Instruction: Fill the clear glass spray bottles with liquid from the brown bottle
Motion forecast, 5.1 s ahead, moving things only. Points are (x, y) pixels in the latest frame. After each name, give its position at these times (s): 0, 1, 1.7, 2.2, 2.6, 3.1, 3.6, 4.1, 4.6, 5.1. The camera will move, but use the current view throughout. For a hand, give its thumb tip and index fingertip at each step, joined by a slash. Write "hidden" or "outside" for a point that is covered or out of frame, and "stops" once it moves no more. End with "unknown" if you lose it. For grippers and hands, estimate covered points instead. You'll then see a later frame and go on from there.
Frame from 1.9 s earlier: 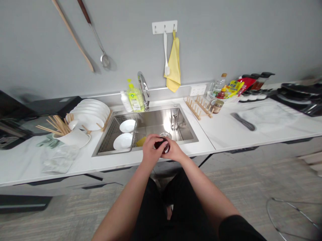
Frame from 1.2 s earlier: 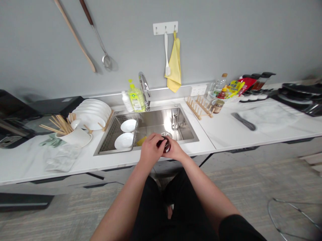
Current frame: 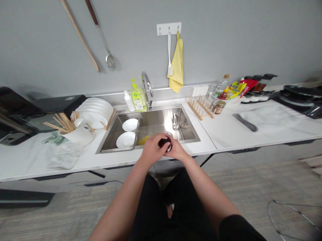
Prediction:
brown bottle: (167, 145) (165, 144) (166, 145) (161, 146) (126, 153) (73, 153) (75, 151) stops
small black bottle cap: (162, 142) (161, 140) (161, 140) (160, 142) (120, 142) (66, 148) stops
left hand: (167, 143)/(168, 139) (165, 141)/(164, 133) (167, 140)/(165, 134) (166, 151)/(158, 136) (132, 153)/(121, 143) (84, 151)/(64, 152) (103, 147)/(97, 147) (135, 142)/(128, 151) (136, 143)/(129, 151) (127, 144)/(127, 146)
right hand: (161, 153)/(161, 138) (161, 154)/(161, 137) (161, 154)/(161, 138) (160, 154)/(159, 141) (153, 148)/(153, 139) (155, 145)/(157, 145) (156, 143)/(158, 144) (174, 134)/(183, 140) (171, 138)/(182, 142) (170, 141)/(181, 144)

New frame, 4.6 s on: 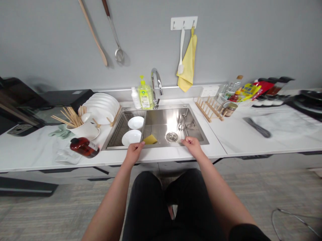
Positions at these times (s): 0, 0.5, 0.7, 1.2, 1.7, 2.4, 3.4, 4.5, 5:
brown bottle: (86, 147) (86, 147) (86, 147) (87, 147) (126, 152) (172, 147) stops
small black bottle cap: (74, 141) (74, 141) (74, 141) (75, 142) (115, 146) (169, 142) (169, 141) (168, 142) (169, 139)
left hand: (144, 142)/(136, 151) (135, 143)/(134, 145) (96, 143)/(90, 137) (80, 142)/(77, 139) (119, 146)/(117, 142) (172, 142)/(172, 136) (173, 147)/(168, 137) (174, 142)/(172, 138) (170, 141)/(170, 136)
right hand: (180, 140)/(191, 144) (178, 142)/(190, 147) (178, 144)/(189, 147) (178, 144)/(189, 148) (179, 145)/(188, 149) (170, 157)/(168, 139) stops

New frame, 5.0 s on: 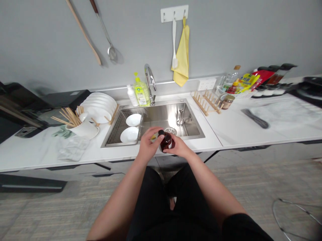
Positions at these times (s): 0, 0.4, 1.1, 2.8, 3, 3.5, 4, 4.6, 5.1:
small black bottle cap: (162, 133) (161, 135) hidden (96, 142) stops
clear glass bottle: (71, 150) (71, 150) (71, 150) (66, 151) (61, 161) (162, 198) outside outside outside
white spray pump head: (60, 155) (60, 155) (60, 155) (54, 156) (51, 166) (160, 181) (181, 237) outside outside
left hand: (162, 135)/(162, 131) (164, 135)/(164, 132) (98, 145)/(100, 148) (79, 153)/(58, 154) (76, 158)/(55, 162) (161, 185)/(158, 167) (181, 219)/(181, 207) outside/(176, 223) outside/(182, 222)
right hand: (163, 152)/(163, 134) (163, 151)/(163, 135) (163, 152)/(163, 135) (162, 153)/(163, 135) (164, 153)/(168, 131) (162, 190)/(165, 158) (172, 227)/(176, 191) (177, 235)/(179, 212) (174, 235)/(176, 210)

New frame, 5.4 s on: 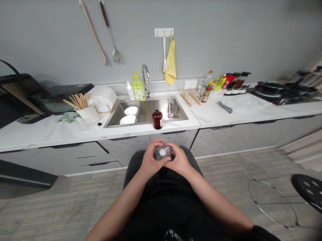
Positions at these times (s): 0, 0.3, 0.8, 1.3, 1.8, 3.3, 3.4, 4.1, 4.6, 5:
clear glass bottle: (163, 153) (164, 153) (164, 153) (164, 153) (160, 146) (162, 144) (162, 145) (163, 142) (169, 138) (174, 136)
white spray pump head: (163, 152) (162, 152) (163, 152) (160, 155) (154, 147) (144, 141) (136, 140) (90, 129) (94, 129) (94, 128)
left hand: (168, 157)/(163, 147) (166, 156)/(163, 150) (164, 155)/(158, 144) (162, 153)/(161, 150) (155, 144)/(152, 143) (144, 136)/(143, 137) (136, 136)/(134, 138) (94, 128)/(90, 129) (102, 126)/(92, 126) (154, 126)/(146, 116)
right hand: (163, 161)/(163, 146) (161, 162)/(164, 147) (161, 161)/(164, 146) (162, 157)/(161, 146) (157, 151)/(159, 140) (159, 150)/(162, 136) (158, 150)/(162, 137) (159, 147)/(162, 135) (165, 143)/(169, 132) (170, 140)/(174, 130)

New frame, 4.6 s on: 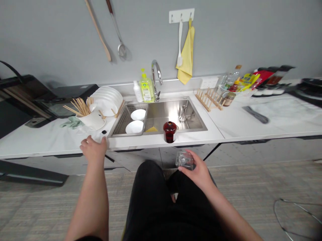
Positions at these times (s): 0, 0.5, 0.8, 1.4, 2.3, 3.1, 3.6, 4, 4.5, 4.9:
brown bottle: (170, 132) (170, 132) (169, 130) (159, 107) (157, 108) stops
clear glass bottle: (185, 159) (193, 158) (199, 157) (178, 109) (169, 109) stops
left hand: (105, 138)/(93, 137) (166, 142)/(156, 127) (177, 137)/(169, 126) (165, 114)/(160, 104) (159, 113)/(158, 104) (157, 113)/(158, 104) (155, 112)/(158, 103) stops
right hand: (180, 166)/(185, 151) (187, 165)/(192, 148) (194, 164)/(197, 148) (175, 116)/(176, 107) (166, 113)/(167, 105) (166, 114)/(167, 106) stops

